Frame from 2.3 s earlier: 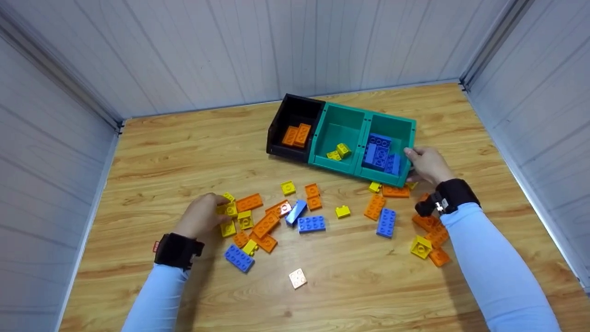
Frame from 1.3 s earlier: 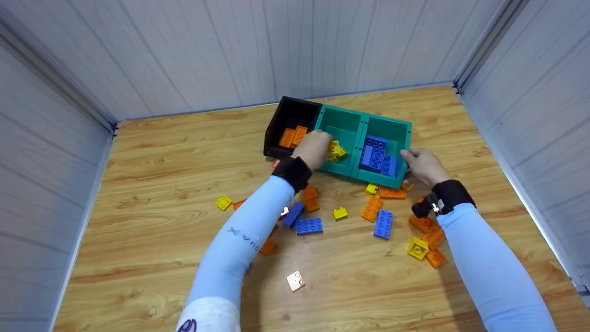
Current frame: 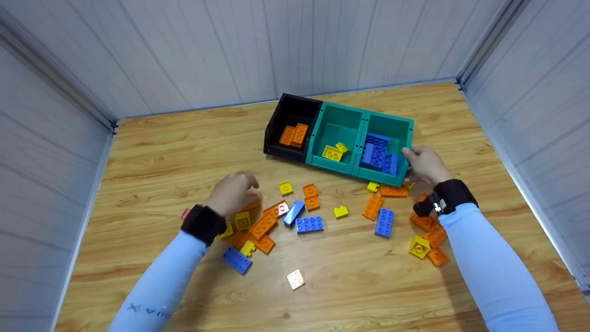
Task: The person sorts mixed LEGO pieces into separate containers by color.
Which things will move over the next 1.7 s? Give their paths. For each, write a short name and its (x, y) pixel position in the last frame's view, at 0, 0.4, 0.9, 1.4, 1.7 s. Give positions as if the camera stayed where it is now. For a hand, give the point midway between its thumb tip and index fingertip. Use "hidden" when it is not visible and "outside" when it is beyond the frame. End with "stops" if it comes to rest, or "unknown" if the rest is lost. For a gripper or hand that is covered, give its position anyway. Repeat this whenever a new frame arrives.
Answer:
yellow square brick: (242, 220) (242, 220) (249, 219) (254, 204) (292, 167)

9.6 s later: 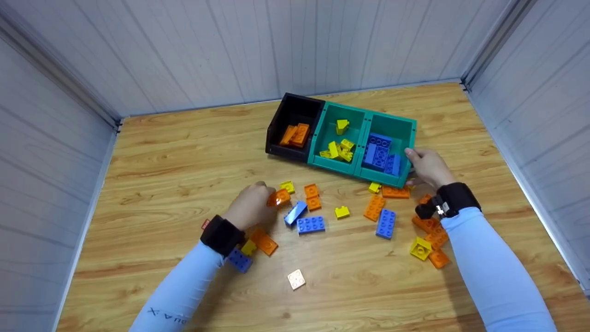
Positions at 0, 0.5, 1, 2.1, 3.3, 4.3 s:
long orange plate: (278, 198) (297, 135) (301, 131) stops
long orange plate: (252, 202) (252, 202) hidden (252, 202) (288, 136) (298, 141)
left hand: (275, 202) (290, 143) (293, 140) (252, 203) (286, 134) (272, 121)

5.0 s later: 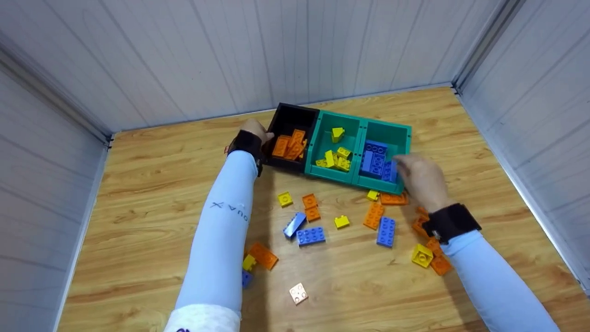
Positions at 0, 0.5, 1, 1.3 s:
right hand: (389, 164) (365, 200) (351, 201) (329, 171)

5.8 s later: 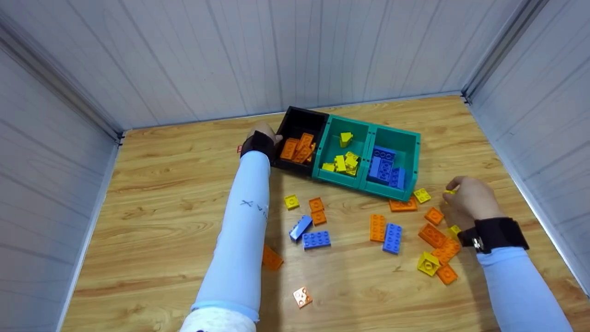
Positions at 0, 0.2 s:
yellow square plate: (450, 192) (440, 177)
right hand: (443, 193) (433, 177)

